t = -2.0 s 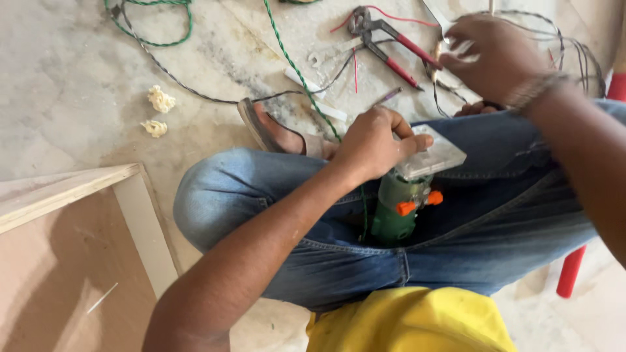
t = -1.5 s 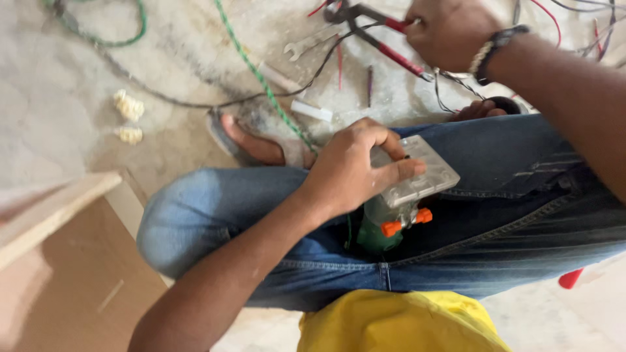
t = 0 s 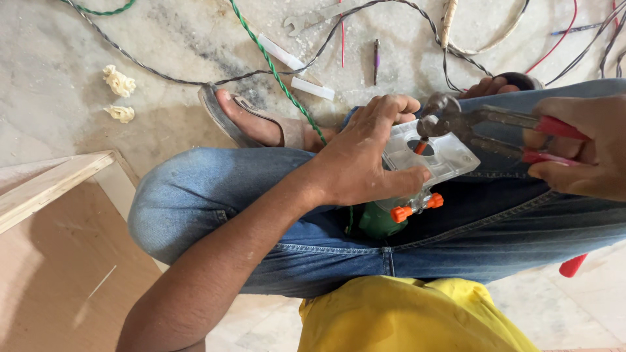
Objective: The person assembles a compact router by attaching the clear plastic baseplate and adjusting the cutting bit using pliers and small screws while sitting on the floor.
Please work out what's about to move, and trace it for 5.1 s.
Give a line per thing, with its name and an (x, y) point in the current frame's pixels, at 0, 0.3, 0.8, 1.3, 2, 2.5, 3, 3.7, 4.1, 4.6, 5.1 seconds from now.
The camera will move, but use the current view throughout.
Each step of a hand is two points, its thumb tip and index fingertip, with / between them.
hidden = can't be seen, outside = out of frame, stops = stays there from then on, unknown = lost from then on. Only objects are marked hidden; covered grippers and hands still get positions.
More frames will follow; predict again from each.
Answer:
green compact router with clear baseplate: (399, 194) (401, 196) (402, 195) (403, 194) (416, 171) (410, 166) (409, 164) (407, 160) (409, 164) (411, 160) (414, 153)
red-handled pincer pliers: (504, 132) (537, 72) (513, 122) (545, 63) (513, 45) (493, 34) stops
orange router bit: (421, 147) (421, 147) (421, 147) (421, 147) (444, 120) hidden hidden hidden hidden hidden hidden
left hand: (425, 180)/(417, 103) (425, 181)/(417, 104) (426, 178)/(414, 99) (425, 179)/(416, 103) (448, 111)/(434, 108) (443, 102)/(425, 100) (441, 103)/(419, 101) (442, 94)/(422, 101) (454, 90)/(437, 101) (457, 83)/(450, 79) (466, 67)/(463, 62)
right hand: (546, 167)/(549, 141) (542, 145)/(549, 124) (525, 165)/(529, 152) (535, 151)/(537, 136) (466, 174)/(466, 132) (457, 216)/(456, 147) (443, 199)/(432, 147) (447, 141)/(435, 156) (440, 136)/(435, 152) (441, 133)/(433, 142) (439, 123)/(440, 152)

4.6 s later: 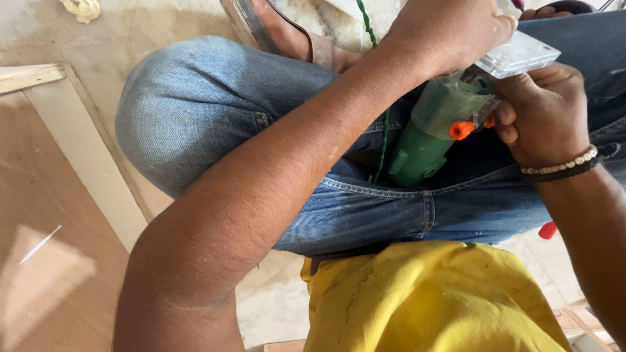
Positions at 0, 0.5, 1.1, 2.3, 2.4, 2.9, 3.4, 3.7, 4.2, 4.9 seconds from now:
green compact router with clear baseplate: (450, 109) (449, 103) (448, 99) (439, 107) (438, 106) (436, 108) (429, 109) (431, 107) (431, 108) (436, 110)
left hand: (511, 16)/(496, 17) (517, 2)/(507, 2) (524, 6)/(504, 13) (488, 22)/(471, 32) (489, 23)/(472, 33) (502, 25)/(482, 40) (489, 28)/(464, 39) (483, 28)/(457, 41) (486, 26)/(460, 41) (483, 27)/(452, 36)
right hand: (498, 67)/(486, 80) (492, 59)/(489, 94) (478, 95)/(496, 64) (466, 105)/(470, 50) (468, 98)/(469, 52) (470, 100)/(471, 65) (464, 117)/(458, 73) (476, 115)/(471, 77) (478, 97)/(475, 63) (566, 24)/(562, 13)

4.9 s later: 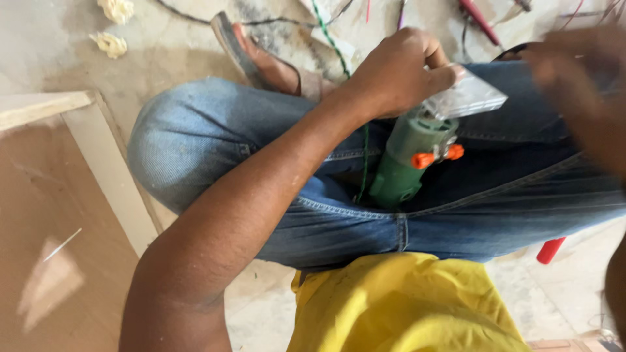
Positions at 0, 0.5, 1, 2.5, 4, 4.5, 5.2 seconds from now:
red-handled pincer pliers: (479, 16) outside outside (563, 39) (528, 83) (499, 62) (464, 37)
left hand: (458, 71)/(433, 77) (446, 71)/(423, 85) (431, 66)/(430, 75) (436, 66)/(431, 77) (439, 66)/(433, 77) (456, 71)/(430, 85) (455, 78)/(427, 82)
right hand: (525, 76)/(526, 64) (450, 27)/outside (532, 46)/(529, 32) (530, 85)/(521, 64) (519, 100)/(518, 73) (518, 86)/(523, 56) (440, 141)/(439, 143)

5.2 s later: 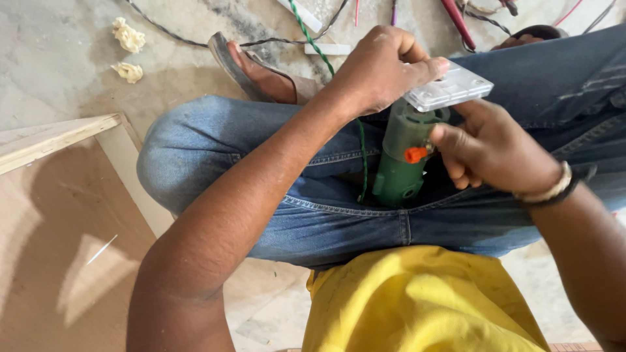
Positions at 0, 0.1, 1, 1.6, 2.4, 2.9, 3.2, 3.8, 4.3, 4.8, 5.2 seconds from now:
green compact router with clear baseplate: (411, 135) (409, 134) (407, 135) (406, 134) (413, 123) (417, 123) (413, 126) (413, 124) (412, 124) (410, 127) (404, 129)
left hand: (445, 67)/(420, 74) (444, 67)/(420, 74) (440, 65)/(415, 73) (438, 56)/(419, 72) (410, 83)/(402, 76) (414, 83)/(402, 73) (410, 82)/(401, 71) (406, 87)/(398, 77) (408, 83)/(398, 70) (403, 89)/(392, 77) (401, 87)/(388, 82)
right hand: (438, 133)/(441, 134) (437, 120)/(450, 149) (446, 113)/(443, 139) (438, 103)/(434, 128) (422, 132)/(429, 91) (428, 122)/(430, 87) (423, 124)/(426, 92) (436, 98)/(426, 100) (440, 100)/(430, 95) (416, 92)/(416, 101) (408, 93)/(407, 92)

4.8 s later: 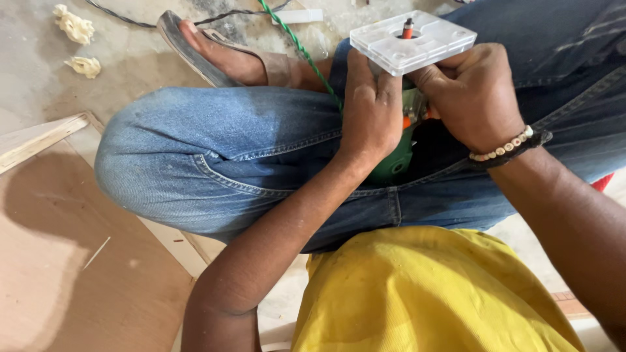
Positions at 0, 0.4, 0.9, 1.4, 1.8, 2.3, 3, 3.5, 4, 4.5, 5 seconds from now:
green compact router with clear baseplate: (406, 104) (396, 107) (395, 117) (395, 119) (401, 115) (420, 118) (401, 112) (402, 110) (402, 108) (395, 108) (386, 108)
orange router bit: (407, 29) (407, 29) (407, 29) (399, 45) hidden hidden hidden hidden hidden hidden hidden
left hand: (394, 60)/(383, 46) (392, 58)/(379, 51) (399, 75)/(376, 42) (410, 41)/(405, 33) (412, 42)/(404, 28) (403, 16)/(390, 16) (399, 23)/(392, 19) (411, 22)/(400, 17) (410, 20)/(400, 18) (408, 25)/(396, 21) (409, 23)/(394, 20)
right hand: (409, 63)/(411, 72) (401, 65)/(400, 63) (400, 70)/(397, 63) (406, 78)/(411, 88) (409, 78)/(410, 72) (407, 51)/(400, 53) (422, 52)/(412, 65) (423, 73)/(408, 73) (420, 76)/(409, 62) (411, 64)/(415, 70) (403, 60)/(403, 61)

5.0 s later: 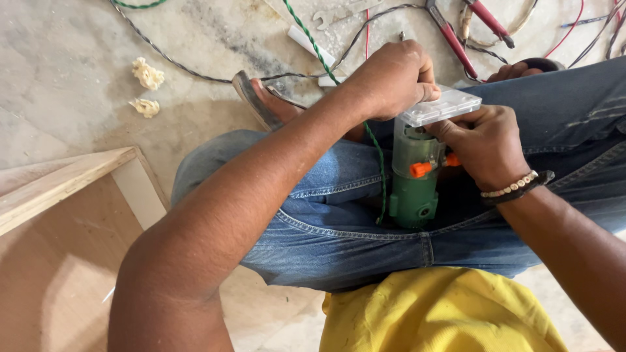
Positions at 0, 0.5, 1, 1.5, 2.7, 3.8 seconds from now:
green compact router with clear baseplate: (419, 156) (414, 156) (416, 156) (412, 156) (410, 147) (416, 147)
left hand: (437, 96)/(424, 92) (440, 85)/(426, 85) (445, 85)/(430, 61) (433, 94)/(399, 106) (432, 89)/(401, 97) outside/(420, 30)
right hand: (431, 122)/(430, 123) (428, 116)/(430, 118) (436, 120)/(435, 128) (440, 127)/(430, 134) (431, 141)/(429, 110) (470, 81)/(483, 41)

